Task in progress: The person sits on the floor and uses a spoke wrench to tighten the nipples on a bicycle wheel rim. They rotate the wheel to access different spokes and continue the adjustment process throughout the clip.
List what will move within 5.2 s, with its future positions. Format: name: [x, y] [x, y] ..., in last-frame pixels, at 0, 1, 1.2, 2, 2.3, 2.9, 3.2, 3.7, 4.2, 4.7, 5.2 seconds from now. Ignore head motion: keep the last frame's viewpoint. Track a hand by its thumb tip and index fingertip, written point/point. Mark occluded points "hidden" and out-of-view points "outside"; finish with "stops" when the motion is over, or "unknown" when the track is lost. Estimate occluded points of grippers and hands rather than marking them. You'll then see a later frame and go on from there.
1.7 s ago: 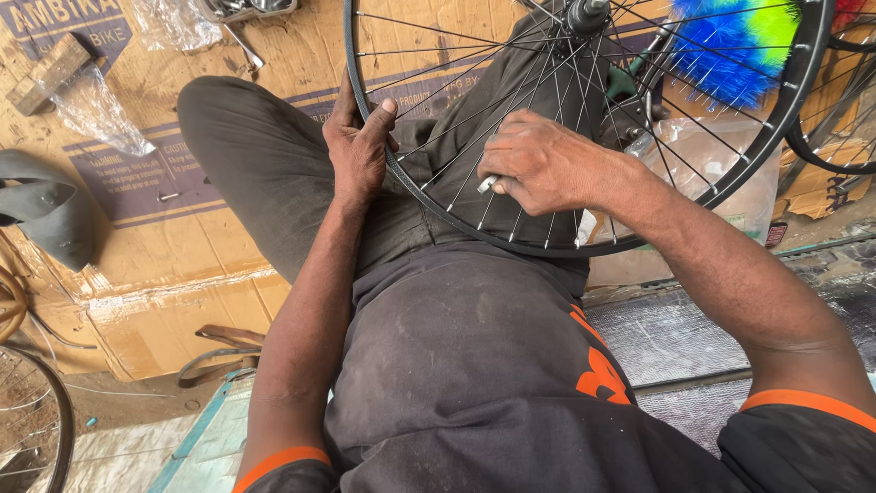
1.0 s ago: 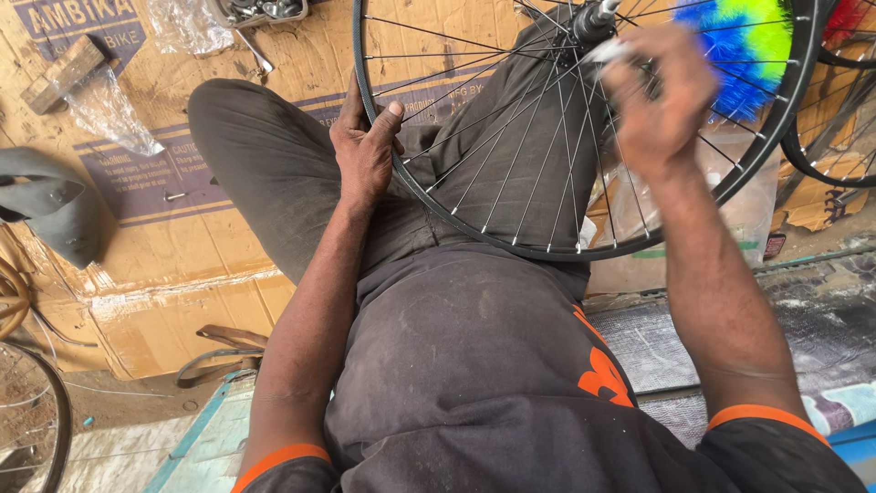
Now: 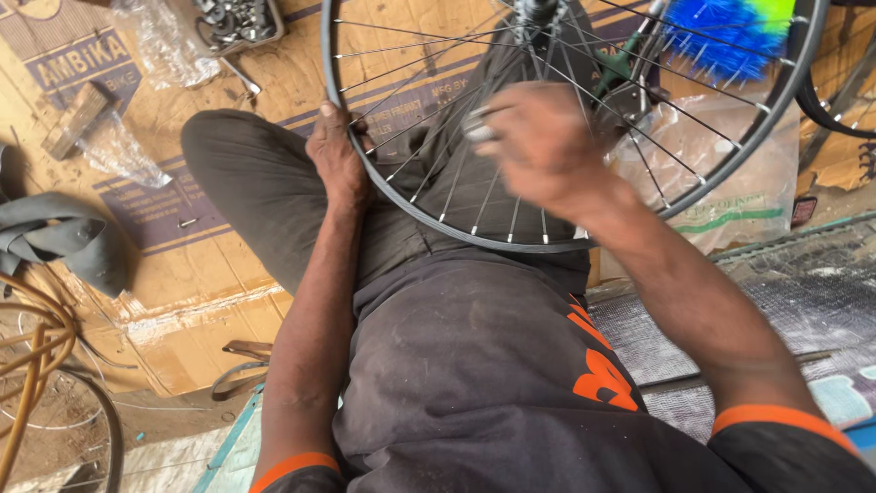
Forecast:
black spoked bicycle wheel: [545, 22] [544, 17] [546, 19] [558, 19] [558, 14] [560, 13] [560, 6] [549, 16] [561, 23] [558, 29] [564, 18]
round silver spoke wrench: [479, 131] [419, 176] [418, 173] [413, 154] [403, 161] [410, 162] [406, 123] [423, 140] [387, 154] [397, 154] [388, 130]
left hand: [325, 104]/[353, 104] [331, 107]/[332, 86] [325, 100]/[350, 93] [353, 109]/[363, 103] [362, 109]/[373, 118] [372, 104]/[376, 104] [369, 98]/[332, 75] [371, 104]/[338, 65] [372, 95]/[343, 54] [373, 97]/[346, 53] [362, 81]/[349, 43]
right hand: [483, 148]/[492, 137] [439, 178]/[429, 178] [437, 173]/[426, 177] [422, 156]/[416, 141] [405, 158]/[408, 152] [412, 173]/[412, 156] [408, 132]/[410, 116] [443, 158]/[430, 142] [393, 156]/[387, 141] [409, 158]/[394, 142] [401, 133]/[393, 117]

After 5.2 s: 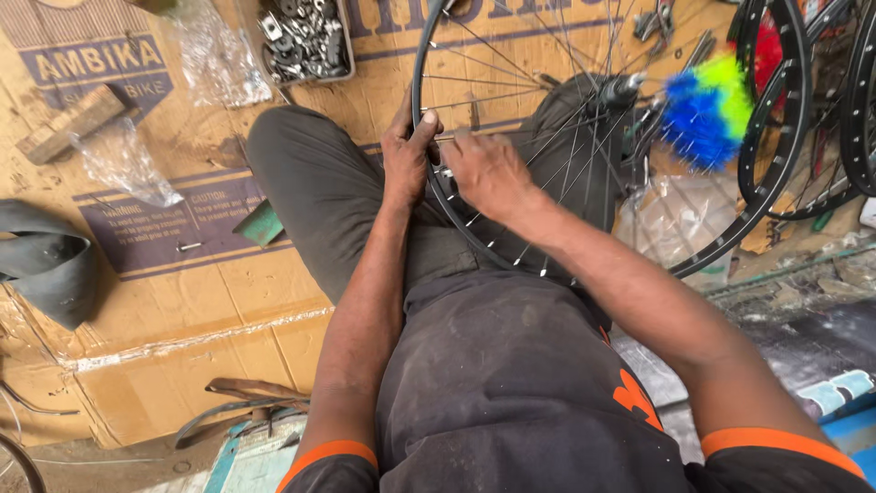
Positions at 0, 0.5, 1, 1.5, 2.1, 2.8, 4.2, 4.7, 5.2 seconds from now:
round silver spoke wrench: [446, 162] [452, 159] [457, 169] [439, 173] [443, 175] [444, 171] [441, 178] stops
right hand: [458, 167]/[453, 151] [450, 170]/[452, 149] [466, 179]/[461, 168] [442, 175]/[441, 162] [463, 173]/[458, 164] [447, 202]/[447, 184] [453, 191]/[452, 182] [448, 183]/[459, 170] [450, 197]/[449, 173]

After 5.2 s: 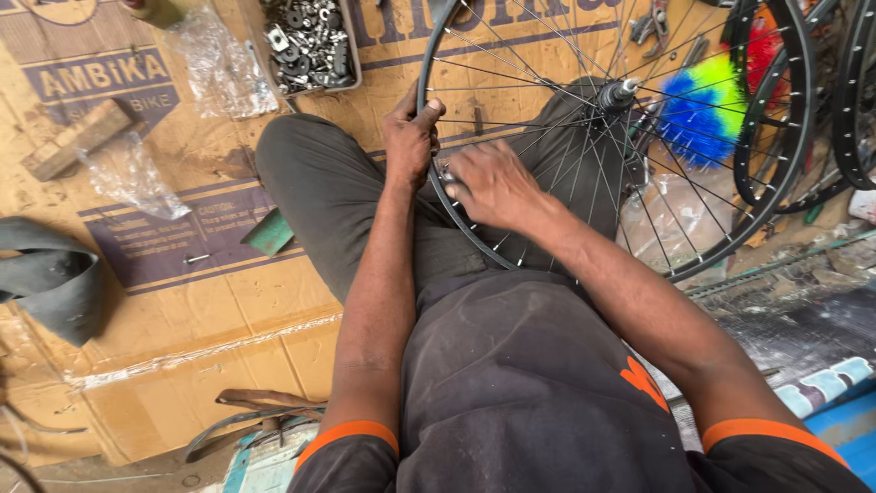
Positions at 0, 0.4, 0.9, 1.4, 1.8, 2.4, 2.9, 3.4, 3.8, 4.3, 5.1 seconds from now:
black spoked bicycle wheel: [613, 101] [604, 101] [613, 102] [616, 99] [616, 102] [616, 82] [621, 103] [616, 104] [620, 108] [623, 103] [627, 101]
round silver spoke wrench: [448, 175] [444, 147] [450, 180] [455, 178] [447, 171] [473, 154] [485, 165] [464, 177] [457, 180] [463, 182] [460, 164]
left hand: [437, 102]/[425, 76] [424, 92]/[426, 81] [426, 96]/[425, 76] [431, 96]/[425, 75] [431, 95]/[426, 73] [430, 110]/[419, 92] [443, 101]/[434, 69] [444, 104]/[429, 69] [450, 105]/[433, 69] stops
right hand: [452, 193]/[452, 169] [450, 165]/[457, 149] [465, 193]/[459, 180] [456, 181]/[453, 171] [465, 170]/[460, 164] [483, 170]/[478, 157] [488, 178]/[492, 163] [472, 179]/[467, 172] [456, 178]/[455, 175] [473, 191]/[473, 178] [464, 162]/[468, 155]

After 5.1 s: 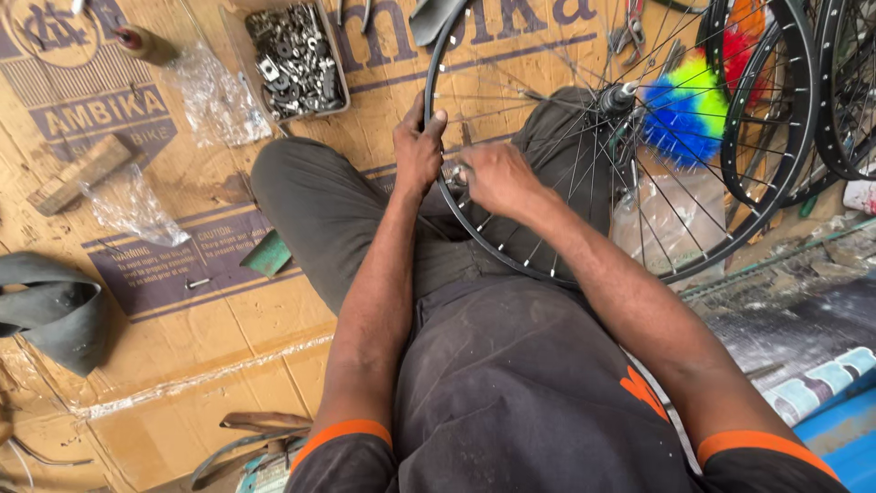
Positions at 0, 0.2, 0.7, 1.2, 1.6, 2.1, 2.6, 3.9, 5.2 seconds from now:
round silver spoke wrench: [457, 174] [458, 175] [457, 177] [471, 199] [462, 187] [464, 171] [454, 179] [466, 203] [455, 172]
right hand: [462, 172]/[465, 164] [462, 172]/[459, 164] [463, 185]/[463, 170] [487, 199]/[477, 189] [470, 180]/[460, 169] [483, 172]/[467, 163] [464, 192]/[456, 172] [478, 205]/[469, 199] [459, 173]/[464, 160]

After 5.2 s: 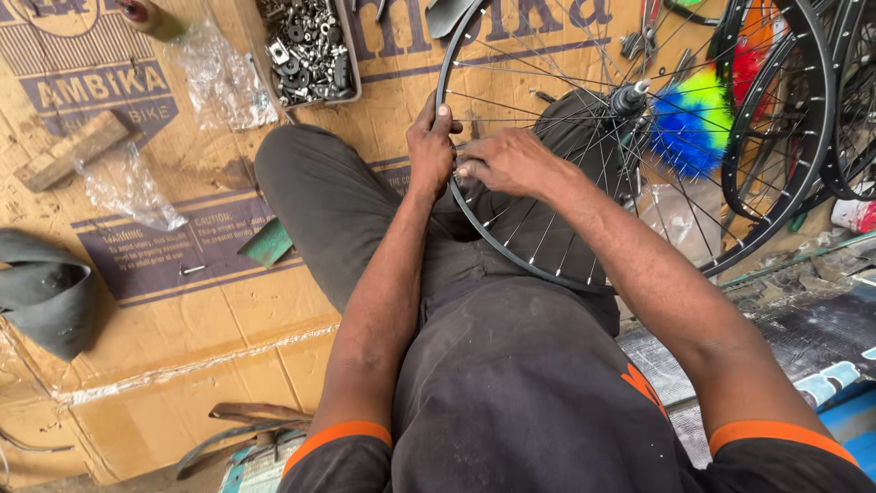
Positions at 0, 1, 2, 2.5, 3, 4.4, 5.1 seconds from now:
round silver spoke wrench: [463, 167] [462, 169] [485, 160] [497, 166] [476, 172] [463, 168] [475, 145]
left hand: [447, 102]/[442, 81] [445, 104]/[440, 83] [442, 104]/[439, 89] [440, 99]/[452, 87] [468, 118]/[452, 87] [452, 113]/[443, 87] [449, 110]/[440, 87]
right hand: [466, 169]/[472, 156] [472, 187]/[478, 167] [503, 156]/[499, 148] [506, 170]/[504, 159] [477, 166]/[472, 157] [472, 178]/[472, 175] [488, 148]/[484, 136]

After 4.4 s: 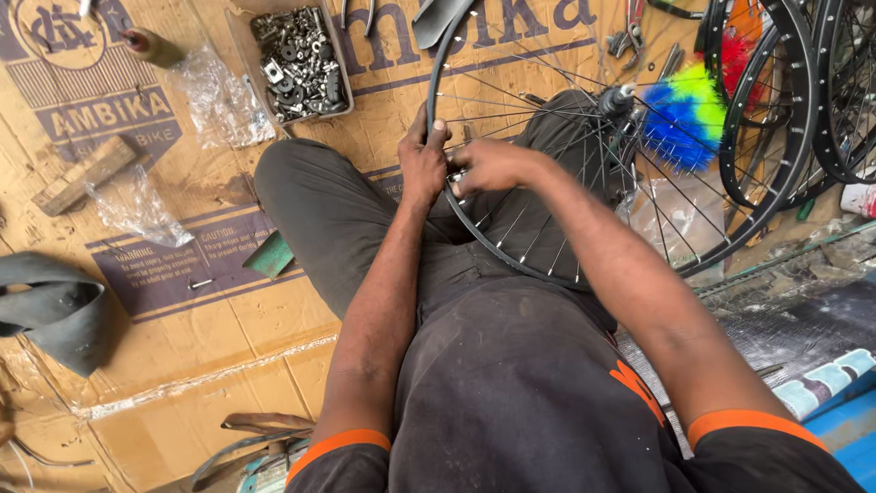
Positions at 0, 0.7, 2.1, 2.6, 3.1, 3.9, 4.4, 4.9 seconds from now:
round silver spoke wrench: [456, 175] [465, 152] [450, 154] [453, 168] [475, 143] [468, 191] [472, 190] [446, 158]
right hand: [465, 184]/[466, 182] [478, 154]/[473, 143] [461, 170]/[456, 151] [465, 175]/[446, 157] [478, 155]/[474, 141] [476, 190]/[465, 179] [478, 205]/[471, 195] [457, 158]/[451, 132]

